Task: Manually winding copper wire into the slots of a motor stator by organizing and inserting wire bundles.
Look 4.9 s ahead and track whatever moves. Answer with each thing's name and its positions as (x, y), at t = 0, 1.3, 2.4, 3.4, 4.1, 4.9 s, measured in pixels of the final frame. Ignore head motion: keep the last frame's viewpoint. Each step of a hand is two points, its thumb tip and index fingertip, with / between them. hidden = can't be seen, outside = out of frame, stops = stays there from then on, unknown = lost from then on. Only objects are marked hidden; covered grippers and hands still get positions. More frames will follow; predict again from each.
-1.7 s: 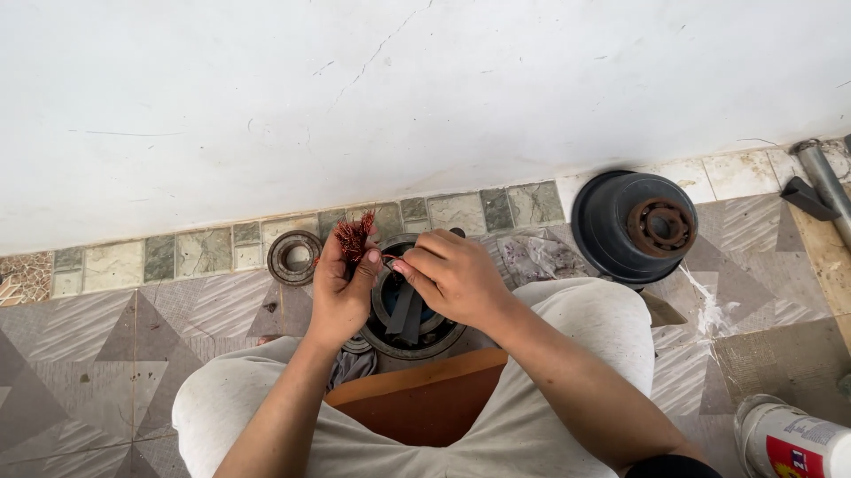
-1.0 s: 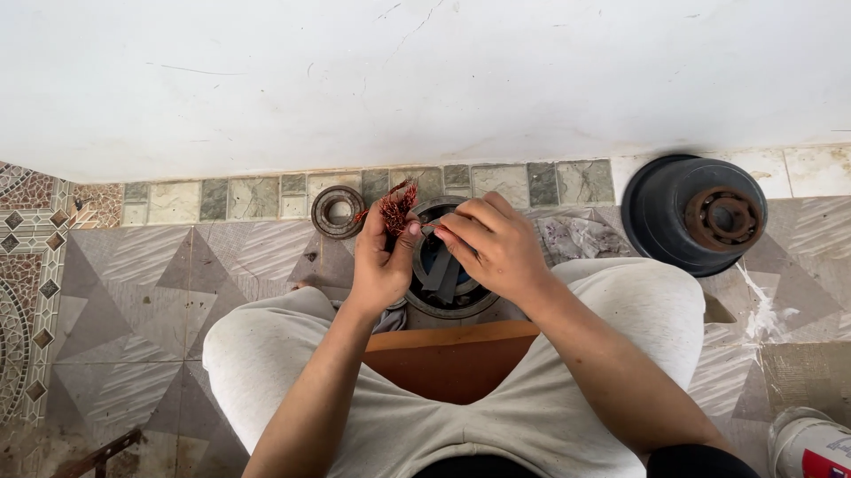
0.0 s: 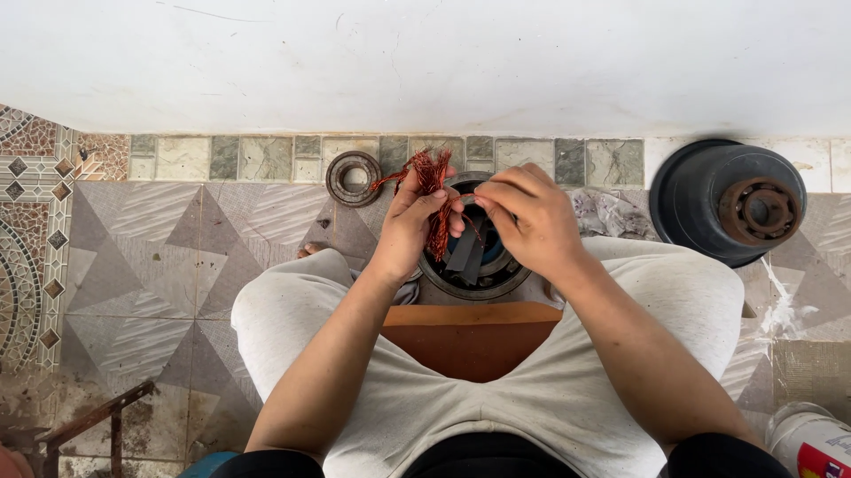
bundle of copper wire: (435, 199) (437, 176) (449, 178) (453, 190) (441, 183) (425, 186)
left hand: (439, 193)/(453, 171) (455, 204)/(456, 176) (455, 197)/(467, 188) (452, 196)/(467, 189) (434, 187)/(459, 166) (429, 181)/(434, 167)
right hand: (480, 193)/(474, 194) (461, 202)/(460, 186) (518, 172)/(516, 185) (520, 173)/(517, 194) (512, 176)/(507, 190) (456, 222)/(458, 225)

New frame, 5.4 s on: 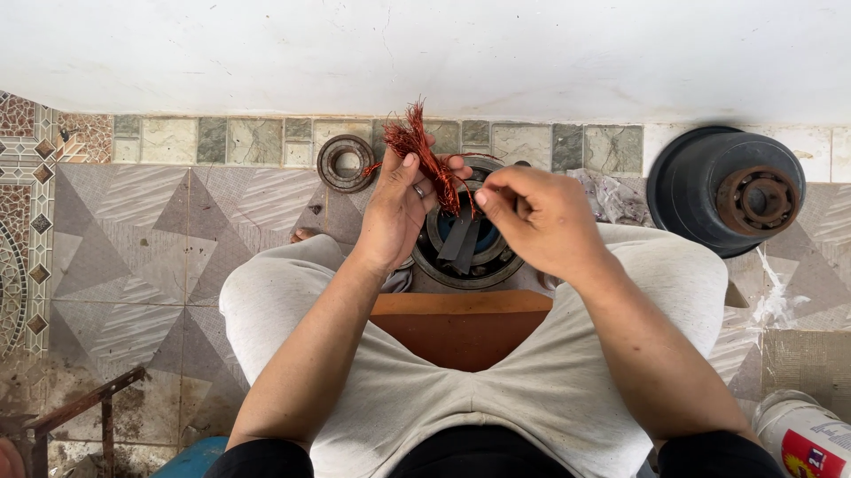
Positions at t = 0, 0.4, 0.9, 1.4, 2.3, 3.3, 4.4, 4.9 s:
bundle of copper wire: (428, 165) (441, 165) (423, 169) (411, 167) (413, 161) (414, 156) (412, 153) (437, 152)
left hand: (410, 161)/(431, 140) (444, 177)/(447, 140) (442, 168)/(432, 151) (425, 160)/(404, 155) (418, 153)/(405, 142) (458, 147)/(470, 146) (417, 156)/(437, 172) (456, 158)/(462, 184)
right hand: (484, 191)/(481, 194) (457, 203)/(473, 177) (445, 190)/(470, 176) (442, 181)/(440, 174) (492, 158)/(464, 153) (459, 161)/(456, 154) outside outside

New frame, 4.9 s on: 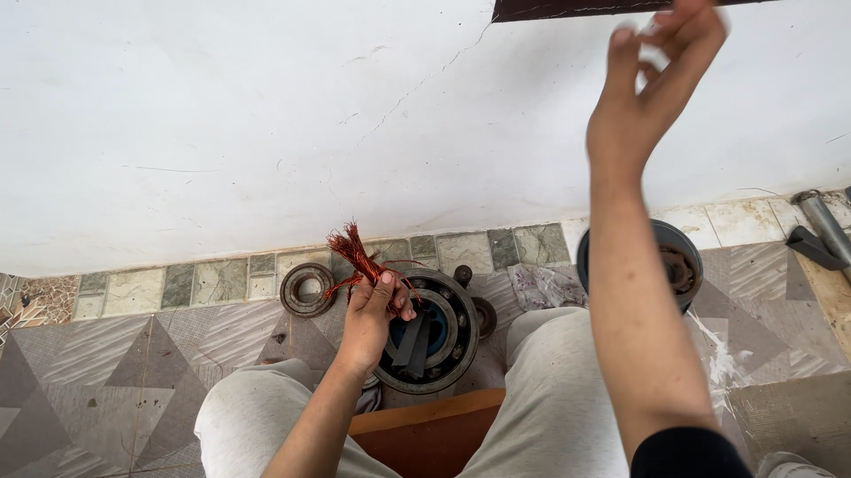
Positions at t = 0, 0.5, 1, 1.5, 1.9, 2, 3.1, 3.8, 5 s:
bundle of copper wire: (372, 272) (379, 260) (377, 267) (382, 270) (376, 267) (375, 268) (381, 269) (403, 286) (407, 301)
left hand: (388, 275)/(397, 294) (393, 264)/(407, 279) (392, 272)/(412, 283) (398, 279)/(403, 297) (393, 277)/(400, 294) (392, 278)/(400, 293) (391, 276)/(406, 291) (418, 297)/(429, 307) (418, 305)/(415, 344)
right hand: (626, 31)/(664, 22) (407, 260)/(402, 238) (396, 265)/(384, 261) outside outside outside (405, 270)/(405, 229) (408, 278)/(404, 271) (412, 282)/(415, 288)

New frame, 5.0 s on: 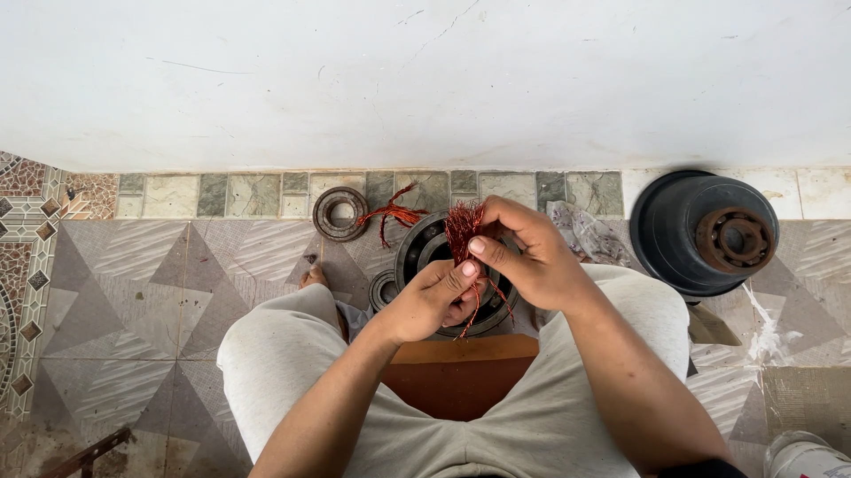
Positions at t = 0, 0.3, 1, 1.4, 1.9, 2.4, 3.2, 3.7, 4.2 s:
bundle of copper wire: (463, 254) (458, 258) (458, 239) (451, 229) (444, 227) (445, 233) stops
left hand: (474, 259)/(464, 300) (467, 262)/(467, 302) (471, 253)/(493, 277) (453, 242)/(479, 244) (442, 231)/(469, 254) (445, 234)/(471, 257) (465, 248)/(471, 260) stops
right hand: (475, 236)/(476, 242) (457, 248)/(456, 239) (460, 242)/(454, 255) (462, 226)/(438, 228) (453, 230)/(451, 221) (461, 229)/(463, 231) (461, 228)/(462, 227) (469, 228)/(474, 233) (463, 232)/(466, 227)

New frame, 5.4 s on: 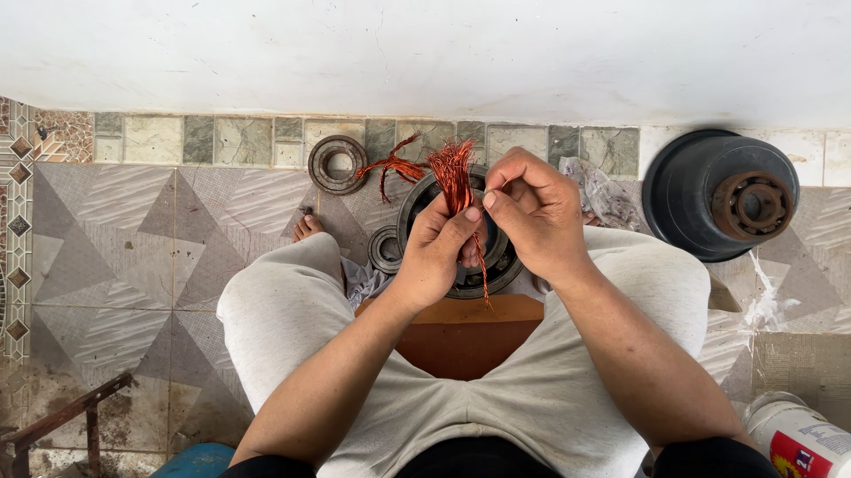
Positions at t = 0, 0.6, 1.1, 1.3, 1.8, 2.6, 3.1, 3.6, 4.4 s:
bundle of copper wire: (457, 197) (448, 191) (465, 203) (463, 201) (453, 196) (464, 200) (454, 193) (461, 200) (471, 209)
right hand: (484, 190)/(491, 193) (483, 188)/(489, 192) (485, 190)/(489, 196) (483, 189)/(489, 199) (483, 197)/(493, 198) (500, 174)/(509, 174) (502, 175)/(510, 178) (475, 197)/(481, 193) (476, 208)/(486, 211)

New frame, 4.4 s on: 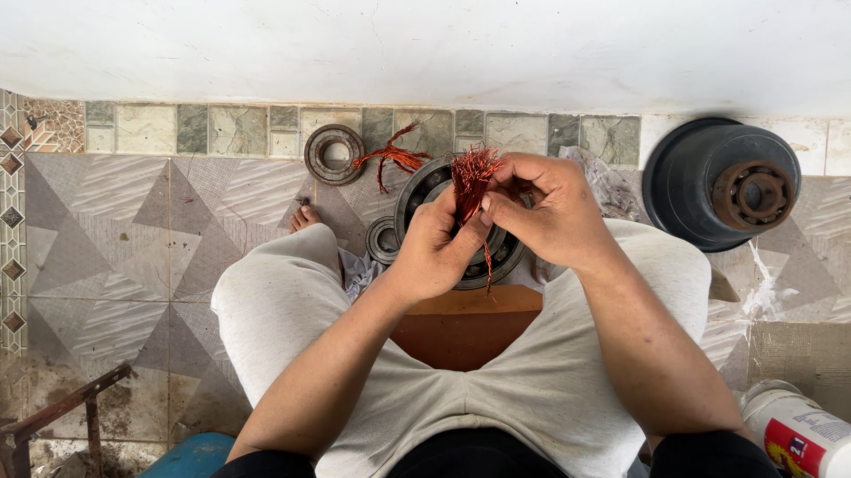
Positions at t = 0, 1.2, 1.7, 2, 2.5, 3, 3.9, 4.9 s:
bundle of copper wire: (469, 198) (460, 193) (463, 192) (457, 188) (439, 181) (438, 181) (466, 199) (457, 190)
left hand: (483, 202)/(487, 215) (478, 203)/(480, 219) (480, 206)/(482, 223) (475, 202)/(483, 212) (458, 194)/(466, 204) (458, 193)/(466, 203) (483, 210)/(485, 220) (475, 203)/(485, 213)
right hand: (474, 197)/(484, 200) (476, 189)/(480, 192) (483, 183)/(492, 191) (482, 186)/(493, 192) (477, 194)/(484, 194) (479, 194)/(471, 176) (475, 182)/(483, 186) (488, 176)/(494, 185)

